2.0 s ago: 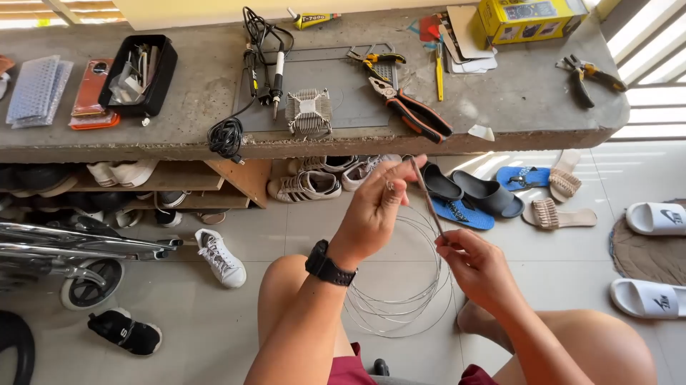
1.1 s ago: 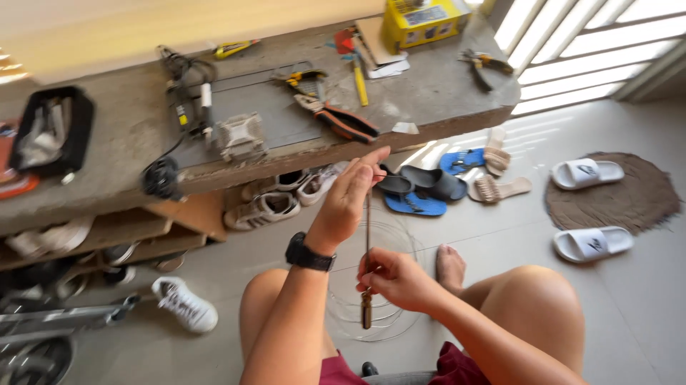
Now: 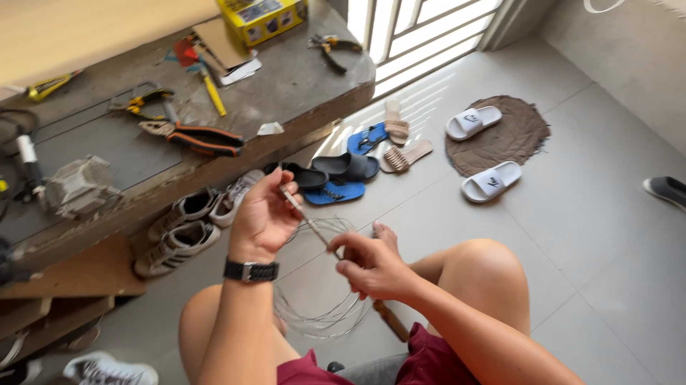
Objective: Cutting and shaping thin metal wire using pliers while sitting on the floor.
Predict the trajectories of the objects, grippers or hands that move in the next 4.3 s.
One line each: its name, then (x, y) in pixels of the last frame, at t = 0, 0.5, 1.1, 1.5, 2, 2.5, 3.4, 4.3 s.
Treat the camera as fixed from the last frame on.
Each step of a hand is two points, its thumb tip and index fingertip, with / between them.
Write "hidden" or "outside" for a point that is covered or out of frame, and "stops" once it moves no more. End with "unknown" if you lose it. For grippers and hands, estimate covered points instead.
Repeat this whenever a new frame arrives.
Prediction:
long screwdriver: (334, 252) (360, 256) (324, 286) (313, 293) (325, 302) (323, 322) (286, 377) (301, 374)
coil of thin metal wire: (322, 280) (320, 282) (297, 312) (290, 312) (282, 308) (293, 309) (299, 322) (300, 304)
left hand: (277, 169)/(288, 175) (282, 159)/(297, 159) (252, 204)/(259, 195) (232, 225)/(241, 215) (258, 234)/(266, 231) (276, 255)/(277, 252) (248, 290)/(243, 279) (223, 291)/(235, 280)
right hand: (341, 263)/(329, 255) (361, 257)/(342, 224) (331, 287)/(312, 250) (324, 293)/(303, 263) (323, 293)/(311, 274) (310, 300)/(309, 292) (270, 276)/(249, 286) (269, 286)/(268, 293)

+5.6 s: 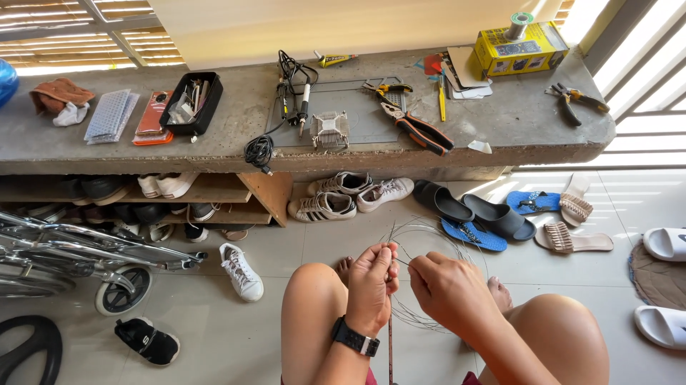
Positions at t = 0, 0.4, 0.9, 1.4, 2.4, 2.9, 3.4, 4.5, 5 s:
long screwdriver: (390, 332) (390, 331) (397, 332) (395, 338) (357, 344) (363, 270) (320, 185) (234, 128) (221, 132)
coil of thin metal wire: (427, 276) (421, 275) (421, 276) (410, 279) (395, 298) (386, 277) (345, 257) (321, 228) (315, 237)
left hand: (387, 250)/(393, 245) (388, 252)/(392, 248) (395, 258)/(402, 247) (399, 257)/(409, 254) (373, 259)/(373, 237) (312, 189)/(320, 181) (304, 194)/(318, 187) (236, 158)/(232, 148) (277, 162)/(292, 159)
right hand: (417, 273)/(419, 277) (412, 277)/(414, 280) (428, 274)/(423, 271) (427, 270)/(424, 275) (403, 239)/(393, 238) (363, 270)/(374, 268) (318, 187)/(321, 189) (311, 164)/(302, 164) (301, 180)/(291, 175)

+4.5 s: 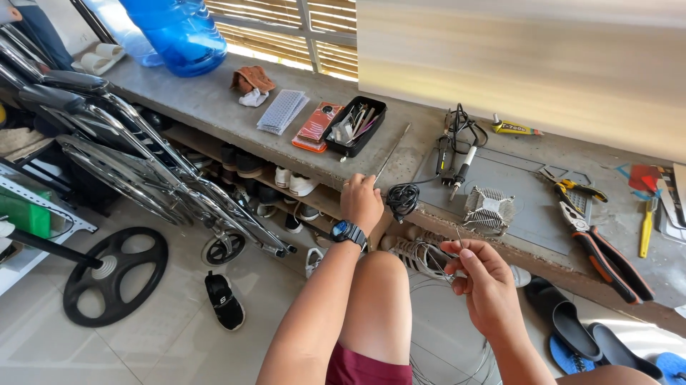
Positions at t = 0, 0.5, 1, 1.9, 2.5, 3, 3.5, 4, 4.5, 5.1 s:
coil of thin metal wire: (450, 332) (438, 337) (434, 320) (420, 315) (407, 321) (399, 326) (393, 324) (416, 321) (493, 335) outside
left hand: (374, 191)/(375, 179) (428, 232)/(443, 231) (418, 212)/(420, 216) (428, 241)/(425, 252) (365, 248)/(371, 260) (330, 265)/(331, 273) (345, 264)/(348, 279) (397, 274)/(391, 286) (503, 329)/(520, 330) outside
right hand: (467, 251)/(455, 245) (446, 262)/(435, 248) (453, 267)/(448, 254) (447, 255)/(441, 252) (386, 256)/(377, 251) (347, 276)/(341, 274) (365, 270)/(354, 272) (423, 287)/(406, 279) (540, 329)/(536, 312) outside

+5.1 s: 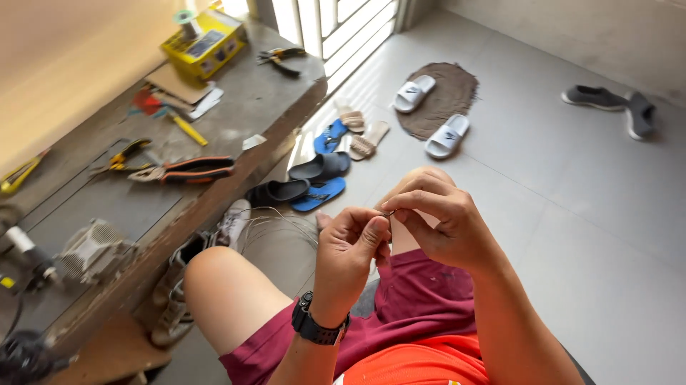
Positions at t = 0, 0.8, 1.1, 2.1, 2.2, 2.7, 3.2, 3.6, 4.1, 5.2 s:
coil of thin metal wire: (284, 246) (357, 195) (383, 164) (411, 132) (404, 127) (407, 138) (470, 170) (486, 172) stops
left hand: (381, 218)/(385, 221) (425, 205)/(427, 197) (454, 158)/(452, 148) (464, 148)/(467, 140) (461, 152)/(465, 146) (466, 177)/(472, 171) (530, 197)/(542, 193) (550, 210)/(560, 211) (549, 206)/(559, 207) (540, 191)/(547, 193)
right hand: (391, 206)/(381, 210) (430, 192)/(429, 187) (462, 142)/(463, 115) (490, 111)/(488, 99) (489, 118)/(489, 105) (496, 164)/(495, 156) (569, 204)/(571, 186) (587, 216)/(588, 205) (592, 212)/(585, 192) (579, 195)/(587, 178)

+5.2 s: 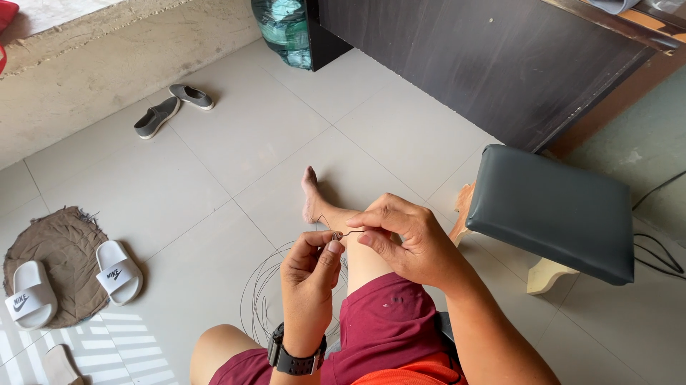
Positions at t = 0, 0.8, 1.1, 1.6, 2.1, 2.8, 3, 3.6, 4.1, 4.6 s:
coil of thin metal wire: (289, 294) (293, 291) (288, 287) (301, 297) (300, 292) (295, 302) (291, 315) outside outside outside
left hand: (334, 247)/(337, 240) (315, 244)/(318, 238) (299, 238)/(299, 231) (274, 216)/(276, 220) (268, 231)/(268, 232) (270, 254)/(270, 245) (261, 271)/(261, 263) outside outside outside
right hand: (359, 238)/(348, 227) (329, 231)/(323, 233) (311, 222)/(297, 224) (275, 206)/(274, 216) (273, 230)/(273, 234) (286, 244)/(277, 239) (283, 262)/(272, 258) outside outside outside

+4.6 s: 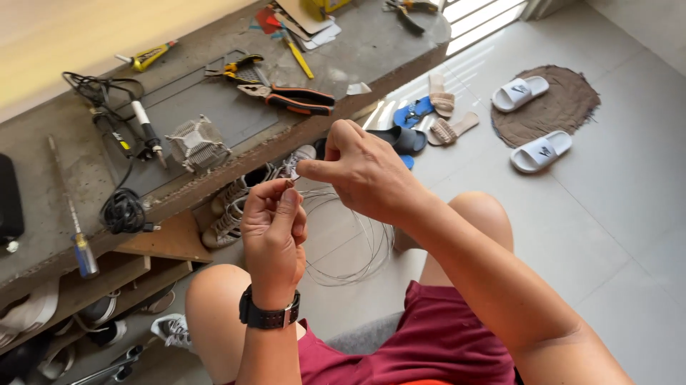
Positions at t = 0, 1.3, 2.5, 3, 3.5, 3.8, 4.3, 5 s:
coil of thin metal wire: (341, 233) (272, 232) (284, 229) (287, 233) (280, 238) (268, 240) (264, 247) (280, 244)
yellow and black long-nose pliers: (234, 71) (234, 71) (234, 71) (234, 71) (234, 76) (243, 73) (269, 87) (302, 184)
left hand: (292, 196)/(289, 187) (247, 189)/(244, 181) (251, 187)/(252, 182) (247, 187)/(249, 181) (239, 186)/(242, 179) (235, 182)/(238, 176) (237, 184)/(238, 177) (248, 196)/(252, 189)
right hand: (325, 170)/(306, 174) (274, 168)/(258, 154) (277, 169)/(265, 160) (280, 162)/(270, 155) (247, 84)/(242, 70) (250, 85)/(247, 68) (284, 79)/(259, 72) (308, 182)/(301, 185)

